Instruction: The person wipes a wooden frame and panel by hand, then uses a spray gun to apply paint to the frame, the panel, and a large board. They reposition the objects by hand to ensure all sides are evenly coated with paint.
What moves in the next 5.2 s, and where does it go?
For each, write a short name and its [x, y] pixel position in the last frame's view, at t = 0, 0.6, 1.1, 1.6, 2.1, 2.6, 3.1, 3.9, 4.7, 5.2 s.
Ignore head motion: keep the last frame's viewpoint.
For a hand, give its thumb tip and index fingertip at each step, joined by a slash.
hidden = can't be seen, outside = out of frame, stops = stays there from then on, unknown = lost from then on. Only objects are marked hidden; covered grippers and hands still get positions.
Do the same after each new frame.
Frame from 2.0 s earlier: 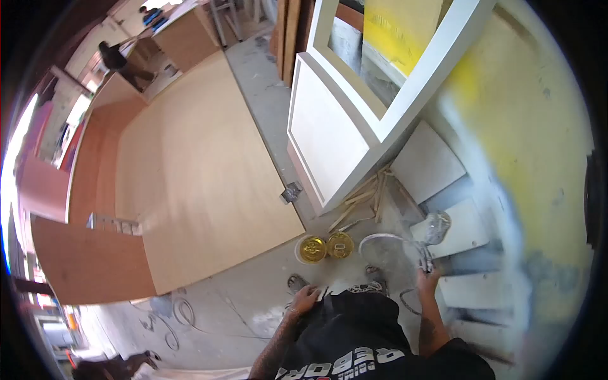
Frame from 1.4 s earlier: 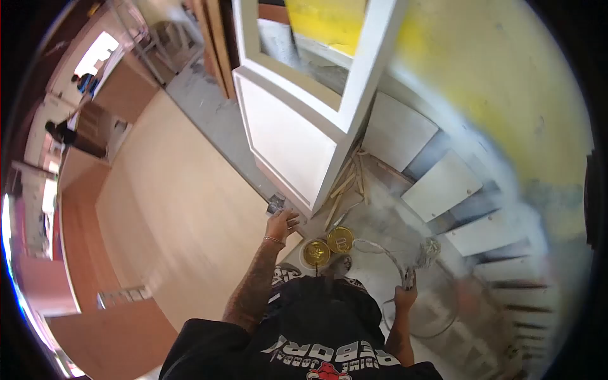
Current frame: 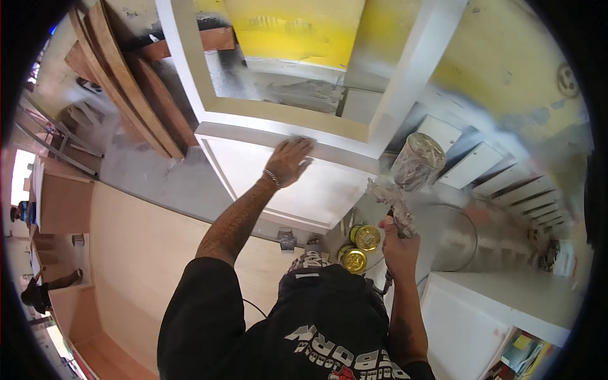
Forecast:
paint spray gun with cup: [401, 190] [389, 191] [400, 199] [375, 176] [381, 166] [347, 138] [444, 191] [580, 149] hidden hidden
left hand: [309, 162]/[312, 145] [303, 161]/[291, 140] [283, 154]/[279, 138] [233, 121]/[216, 110] [296, 128]/[291, 113] [249, 103]/[235, 93] [377, 157]/[367, 127] [475, 13]/outside unknown
right hand: [389, 217]/[383, 227] [376, 219]/[370, 223] [389, 220]/[382, 230] [365, 206]/[361, 213] [366, 196]/[363, 204] [336, 175]/[336, 178] [425, 214]/[415, 221] [562, 174]/[548, 167] unknown

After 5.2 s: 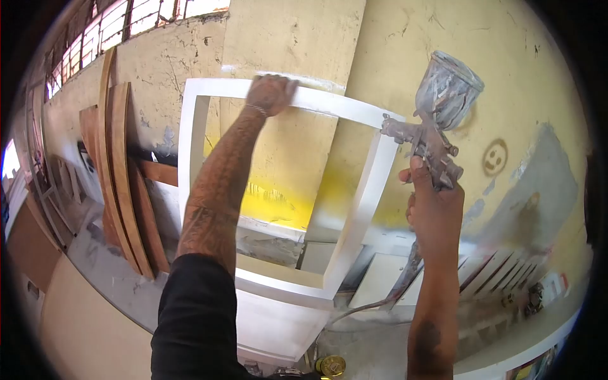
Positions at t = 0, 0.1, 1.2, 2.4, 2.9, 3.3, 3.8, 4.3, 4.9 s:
paint spray gun with cup: [430, 128] [429, 120] [456, 302] [455, 369] outside outside outside outside outside
small white wooden panel: [274, 323] [274, 323] [276, 312] [248, 341] [237, 334] [230, 329] [219, 321] [215, 325] [153, 285]
left hand: [298, 84]/[288, 85] [273, 78]/[259, 81] [280, 306]/[283, 289] [242, 337]/[248, 319] unknown
right hand: [415, 161]/[407, 176] [411, 146]/[406, 163] [451, 321]/[449, 322] outside unknown

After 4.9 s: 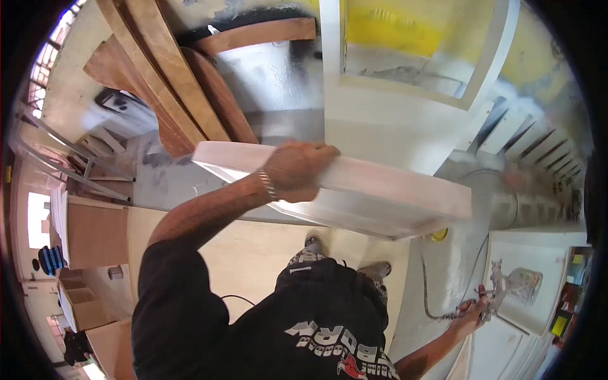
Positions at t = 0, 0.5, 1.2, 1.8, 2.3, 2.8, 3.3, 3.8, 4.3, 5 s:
paint spray gun with cup: [503, 287] [503, 287] [505, 288] [512, 278] [514, 279] [516, 267] [506, 258] [507, 258] [498, 259] [499, 260]
small white wooden panel: [342, 190] [256, 200] [236, 148] [274, 106] [282, 91] [280, 91] [277, 86] [284, 85] [289, 89] [298, 85]
left hand: [311, 181]/[332, 159] [207, 203]/[229, 177] [186, 136]/[191, 120] [244, 87]/[249, 75] [258, 70]/[263, 58] [255, 64]/[261, 54] [256, 56]/[261, 45] [258, 54]/[262, 36] [261, 50]/[263, 34] [277, 42]/[283, 31]
right hand: [487, 297]/[485, 290] [488, 300]/[487, 293] [490, 293]/[490, 287] [488, 288]/[488, 283] [493, 287]/[491, 282] [494, 277]/[494, 272] [485, 265]/[486, 263] [483, 269]/[481, 266] [472, 268]/[472, 264] [474, 266]/[470, 265]

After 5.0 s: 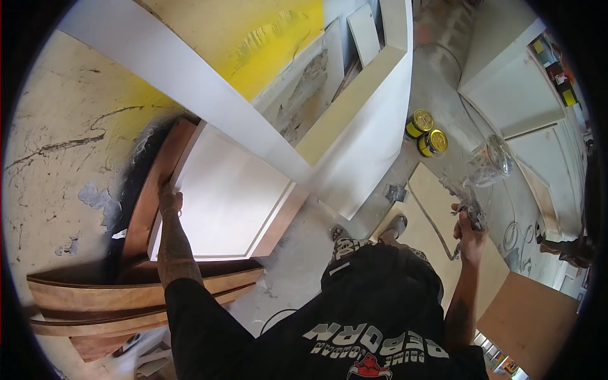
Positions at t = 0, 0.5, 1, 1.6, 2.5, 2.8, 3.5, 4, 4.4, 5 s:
paint spray gun with cup: [477, 185] [472, 189] [408, 178] [452, 127] [497, 78] [497, 76] [451, 106] hidden hidden hidden
left hand: [176, 192]/[167, 179] [197, 192]/[179, 186] [332, 185]/[327, 158] [346, 148]/[324, 128] [405, 67]/[389, 48] [406, 54]/[381, 45] [350, 156]/[323, 136] [182, 11]/[142, 21] outside unknown
right hand: [463, 212]/[460, 208] [457, 214]/[456, 208] [412, 215]/[414, 187] [464, 159]/[455, 149] [500, 92]/[495, 97] [497, 94]/[493, 94] [470, 143]/[460, 141] [543, 82]/[528, 87] unknown

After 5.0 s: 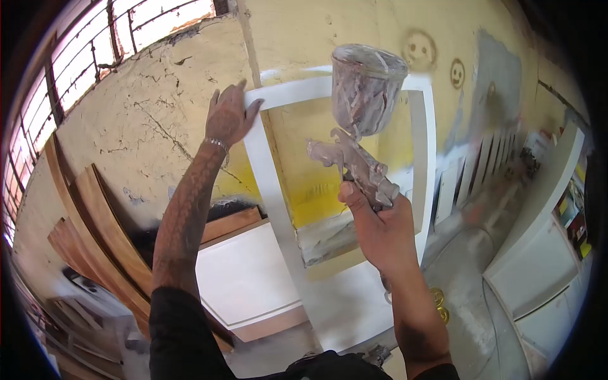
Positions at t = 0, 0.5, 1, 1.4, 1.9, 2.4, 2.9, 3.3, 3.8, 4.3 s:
paint spray gun with cup: [356, 141] [431, 92] [475, 49] [503, 75] [469, 66] [334, 44] [281, 108] [300, 260] [324, 281] [349, 311]
left hand: [261, 105]/[245, 81] [320, 103]/[319, 75] [378, 91]/[379, 73] [414, 88]/[416, 77] [371, 95]/[369, 78] [262, 109]/[246, 94] [268, 158]/[241, 146] [297, 269]/[282, 259] [285, 217]/[261, 203] [313, 290]/[297, 279]
right hand: [348, 188]/[345, 176] [415, 125]/[418, 133] [463, 65]/[467, 77] [499, 89]/[499, 103] [464, 87]/[464, 97] [334, 75]/[354, 99] [285, 158]/[310, 157] [303, 292]/[314, 281] [316, 312]/[325, 300] [337, 333]/[345, 321]

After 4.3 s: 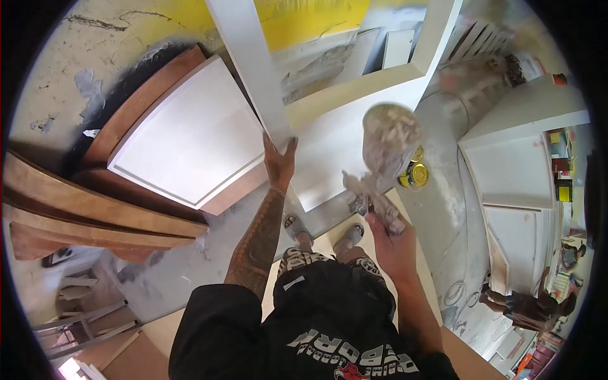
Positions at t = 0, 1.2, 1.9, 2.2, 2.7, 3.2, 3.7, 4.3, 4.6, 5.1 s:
paint spray gun with cup: [380, 180] [381, 187] [344, 203] [341, 211] [360, 203] [403, 197] [422, 191] [424, 193] [418, 195] [418, 190]
left hand: [300, 142]/[274, 129] [309, 139]/[275, 143] [311, 197]/[306, 197] [315, 206]/[307, 204] [309, 166]/[292, 164] [355, 134]/[359, 120] [395, 111]/[403, 96] [393, 153]/[403, 143] [368, 180]/[373, 175] [392, 141]/[401, 133]
right hand: [368, 217]/[374, 195] [381, 211]/[377, 210] [344, 217]/[342, 218] [340, 223]/[341, 220] [357, 219]/[355, 218] [391, 212]/[390, 207] [411, 203]/[409, 199] [418, 199]/[414, 199] [412, 201]/[408, 204] [413, 196]/[410, 199]

